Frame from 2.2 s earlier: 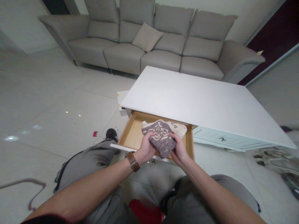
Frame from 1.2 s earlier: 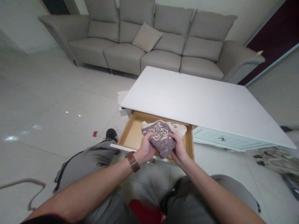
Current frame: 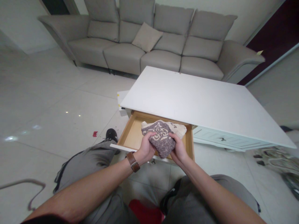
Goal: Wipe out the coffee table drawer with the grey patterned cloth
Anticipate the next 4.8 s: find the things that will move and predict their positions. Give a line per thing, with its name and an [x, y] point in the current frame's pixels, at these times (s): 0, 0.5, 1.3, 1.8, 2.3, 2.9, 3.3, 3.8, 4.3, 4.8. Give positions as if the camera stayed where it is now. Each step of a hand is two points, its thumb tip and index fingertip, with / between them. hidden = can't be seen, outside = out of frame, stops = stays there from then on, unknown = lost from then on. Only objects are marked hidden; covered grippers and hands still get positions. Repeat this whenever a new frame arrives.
grey patterned cloth: [163, 137] [163, 137] [162, 137] [162, 137] [162, 137] [159, 132] [159, 134] [177, 110] [194, 111] [194, 111]
white-fronted wooden drawer: [139, 138] [139, 138] [139, 138] [139, 138] [139, 138] [139, 138] [139, 138] [139, 138] [139, 138] [158, 140]
left hand: [157, 133]/[159, 129] [157, 133]/[159, 129] [157, 133]/[159, 129] [157, 133]/[160, 129] [157, 132]/[159, 129] [153, 127]/[155, 125] [159, 129]/[161, 128] [160, 129]/[163, 128] [166, 140]/[166, 141] [158, 161]/[155, 158]
right hand: [169, 133]/[168, 130] [169, 133]/[168, 130] [169, 133]/[168, 130] [169, 133]/[168, 130] [169, 133]/[168, 129] [180, 135]/[176, 119] [168, 145]/[160, 129] [187, 113]/[190, 107] [199, 117]/[209, 116] [182, 138]/[179, 134]

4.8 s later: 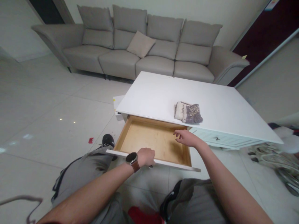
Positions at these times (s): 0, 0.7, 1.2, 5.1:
white-fronted wooden drawer: [155, 142] [154, 139] [154, 134] [160, 127]
left hand: [155, 164]/[152, 162] [155, 151]/[152, 151] [155, 146]/[155, 148] unknown
right hand: [178, 139]/[174, 136] [175, 145]/[171, 140] [174, 146]/[170, 141] [167, 138]/[167, 128]

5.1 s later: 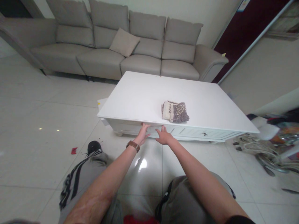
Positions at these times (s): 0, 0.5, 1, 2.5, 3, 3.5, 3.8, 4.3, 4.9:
right hand: [156, 140]/[156, 129] [157, 137]/[156, 130] [145, 142]/[147, 141] [137, 147]/[147, 153] [142, 135]/[150, 150] [142, 137]/[142, 135] [147, 138]/[148, 135] [147, 139]/[146, 139] [138, 141]/[144, 150]

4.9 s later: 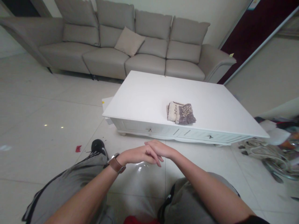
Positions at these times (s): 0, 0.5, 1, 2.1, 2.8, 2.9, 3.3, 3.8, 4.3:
left hand: [158, 164]/[161, 167] [145, 173]/[155, 180] [140, 164]/[147, 180] [154, 168]/[153, 176] [154, 168]/[151, 176] stops

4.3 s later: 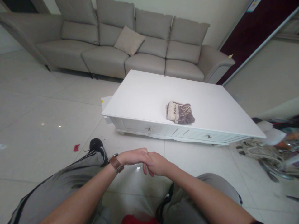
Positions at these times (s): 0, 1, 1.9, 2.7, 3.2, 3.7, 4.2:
right hand: [144, 164]/[147, 175] [144, 163]/[147, 176] [144, 164]/[147, 175] [141, 157]/[147, 176] stops

